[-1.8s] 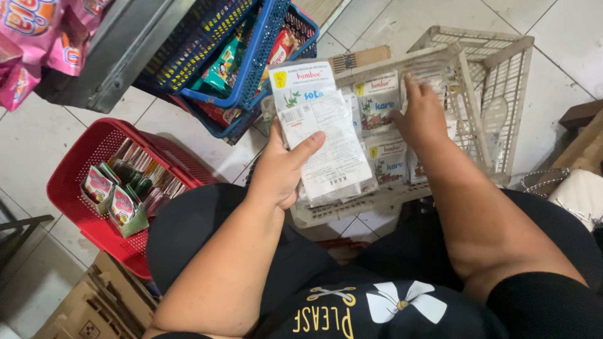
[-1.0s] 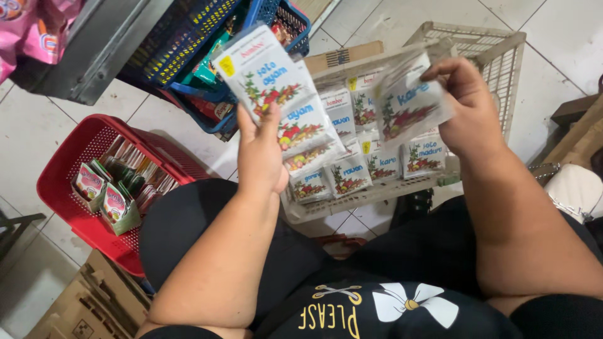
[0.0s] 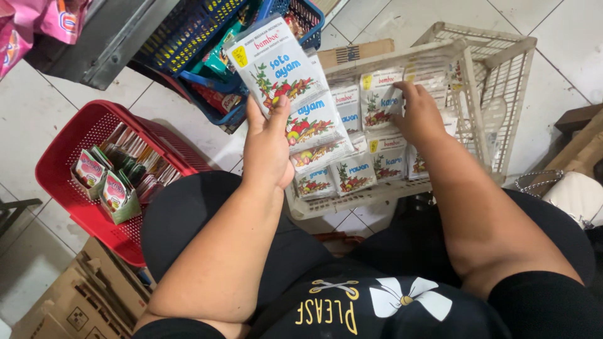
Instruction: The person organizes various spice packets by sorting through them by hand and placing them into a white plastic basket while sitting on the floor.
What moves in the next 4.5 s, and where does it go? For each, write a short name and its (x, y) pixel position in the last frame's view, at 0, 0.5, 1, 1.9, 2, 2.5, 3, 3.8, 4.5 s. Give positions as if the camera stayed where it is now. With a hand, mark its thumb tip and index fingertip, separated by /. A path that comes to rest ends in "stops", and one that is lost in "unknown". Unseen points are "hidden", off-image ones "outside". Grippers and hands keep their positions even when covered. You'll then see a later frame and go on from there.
stack of soto spice packets: (308, 127) (340, 175) (319, 140) (324, 144) (326, 144) (355, 151) (350, 132) (348, 135) (431, 78)
soto ayam spice packet: (273, 66) (360, 102) (452, 76) (428, 88) (427, 86) (430, 75) hidden hidden hidden
soto ayam spice packet: hidden (347, 168) (315, 109) (321, 113) (323, 113) (360, 105) (427, 92) (426, 88) hidden
left hand: (282, 98)/(270, 77) (342, 147)/(332, 106) (311, 117)/(286, 74) (316, 121)/(294, 81) (318, 122)/(295, 84) (362, 144)/(356, 115) (350, 133)/(347, 109) (343, 138)/(347, 112) (321, 115)/(320, 100)
right hand: (394, 119)/(397, 85) (381, 99)/(377, 89) (477, 75)/(496, 64) (427, 104)/(428, 72) (425, 101)/(427, 71) (383, 105)/(381, 104) (451, 87)/(459, 77) (409, 119)/(418, 87) (452, 96)/(460, 81)

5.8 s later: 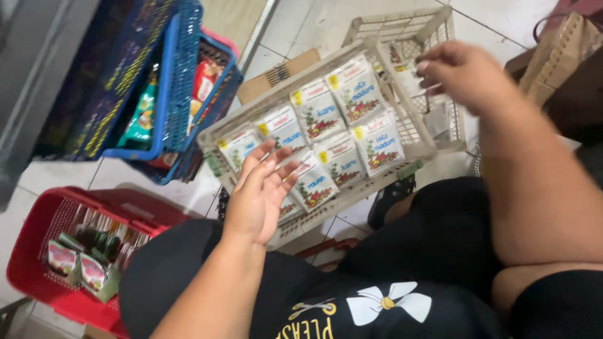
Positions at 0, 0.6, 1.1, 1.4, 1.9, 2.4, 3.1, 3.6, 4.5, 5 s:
rawon spice packet: hidden hidden hidden hidden hidden (380, 88) (237, 243) (248, 190) (240, 189) (246, 152)
rendang spice packet: hidden hidden hidden hidden hidden hidden (284, 130) (260, 106) (242, 134) (185, 142)
left hand: (269, 166)/(272, 145) (234, 165)/(243, 155) (225, 165)/(234, 155) (225, 166)/(232, 158) (262, 157)/(268, 147) (268, 154)/(307, 153) (283, 189)/(279, 148) (280, 167)/(266, 135) (250, 158)/(250, 144) (186, 161)/(183, 147)
right hand: (423, 68)/(419, 62) (433, 126)/(437, 118) (421, 138)/(426, 126) (422, 148)/(426, 145) (430, 150)/(431, 139) (421, 73)/(422, 48) (333, 163)/(323, 144) (333, 148)/(329, 137) (325, 134)/(320, 129) (321, 129)/(317, 121)

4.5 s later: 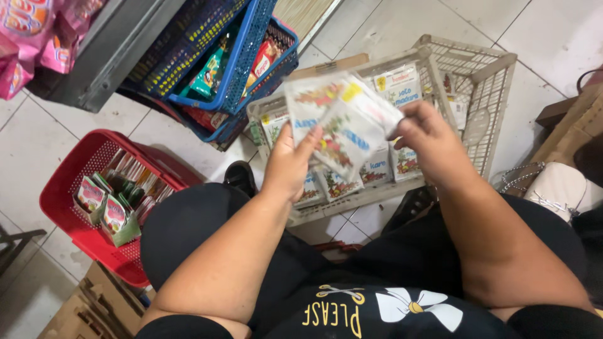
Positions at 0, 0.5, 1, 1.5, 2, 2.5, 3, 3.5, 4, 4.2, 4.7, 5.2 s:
rawon spice packet: (356, 129) (373, 98) (329, 115) (335, 114) (322, 115) stops
rendang spice packet: (316, 105) (262, 99) (255, 100) (266, 105) (280, 109) (348, 112) (388, 88) (409, 84) (342, 157) (321, 119) (407, 62) (376, 158)
left hand: (318, 128)/(317, 118) (260, 116)/(257, 104) (251, 118)/(249, 106) (260, 122)/(263, 109) (268, 131)/(276, 116) (301, 140)/(313, 143) (304, 142)/(312, 151) (256, 115)/(278, 106) (337, 161)/(333, 139) (319, 128)/(315, 107) (303, 124)/(300, 108) (309, 128)/(307, 111)
right hand: (398, 122)/(391, 117) (390, 119)/(387, 111) (347, 120)/(347, 114) (350, 124)/(351, 112) (340, 111)/(333, 112) (381, 92)/(381, 89) (427, 72)/(430, 67) (461, 62)/(467, 56) (351, 124)/(351, 109) (355, 123)/(355, 102) (420, 71)/(423, 67) (393, 156)/(397, 151)

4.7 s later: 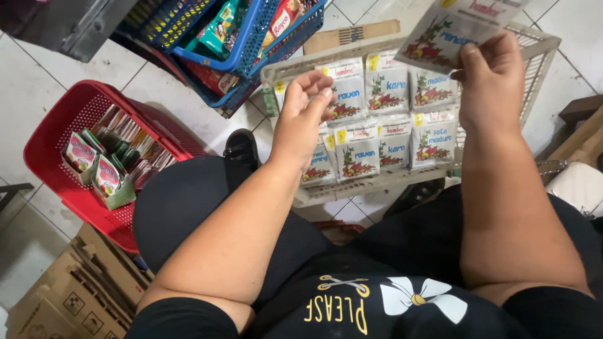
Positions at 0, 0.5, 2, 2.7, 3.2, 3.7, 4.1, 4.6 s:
rendang spice packet: (457, 28) (393, 138) stops
kare spice packet: hidden hidden (495, 63) outside (385, 109) (354, 102) (505, 7) (452, 47)
left hand: (326, 93)/(323, 75) (332, 98)/(330, 79) (284, 71)/(271, 50) (357, 107)/(348, 68) (377, 129)/(372, 106) (328, 114)/(341, 102) (384, 180)/(385, 153) (378, 195)/(378, 161)
right hand: (465, 42)/(470, 37) (410, 137)/(414, 131) (462, 94)/(461, 86) outside (416, 106)/(407, 82) (378, 121)/(373, 114) (505, 44)/(513, 36) (468, 69)/(476, 65)

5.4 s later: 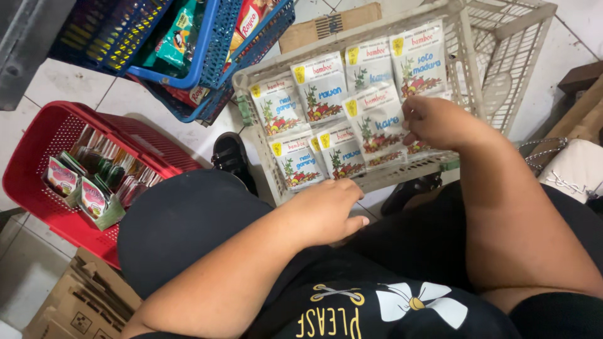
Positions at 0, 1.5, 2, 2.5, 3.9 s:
kare spice packet: (379, 124) (368, 73) (357, 86) stops
nasi goreng spice packet stack: (463, 127) (463, 127) (463, 127) (463, 127) (450, 150)
left hand: (363, 225)/(359, 198) (361, 219)/(360, 181) (368, 208)/(368, 172) (307, 167)/(313, 144) (314, 160)/(317, 140)
right hand: (409, 122)/(406, 119) (390, 92)/(397, 76) (564, 52)/(565, 45) (454, 132)/(456, 120) (435, 141)/(432, 143)

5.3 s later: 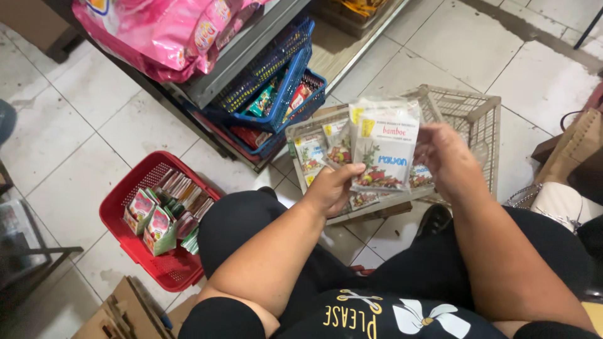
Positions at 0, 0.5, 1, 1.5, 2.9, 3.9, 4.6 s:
rawon spice packet: (384, 146) (383, 125) (451, 74) (403, 84) (345, 117) stops
rawon spice packet: hidden (345, 116) (316, 92) (310, 95) (318, 100) (351, 180) (351, 177)
nasi goreng spice packet stack: (379, 141) (343, 121) (304, 110) (296, 116) (298, 115) (298, 101) (300, 97)
left hand: (360, 166)/(369, 149) (339, 144)/(342, 139) (307, 120)/(315, 110) (298, 121)/(306, 111) (316, 128)/(313, 114) (293, 118)/(295, 110) (293, 120)/(291, 113)
right hand: (427, 137)/(416, 127) (398, 144)/(395, 131) (469, 106)/(478, 92) (426, 113)/(430, 97) (358, 122)/(353, 124) (377, 185)/(375, 180) (372, 183)/(374, 179)

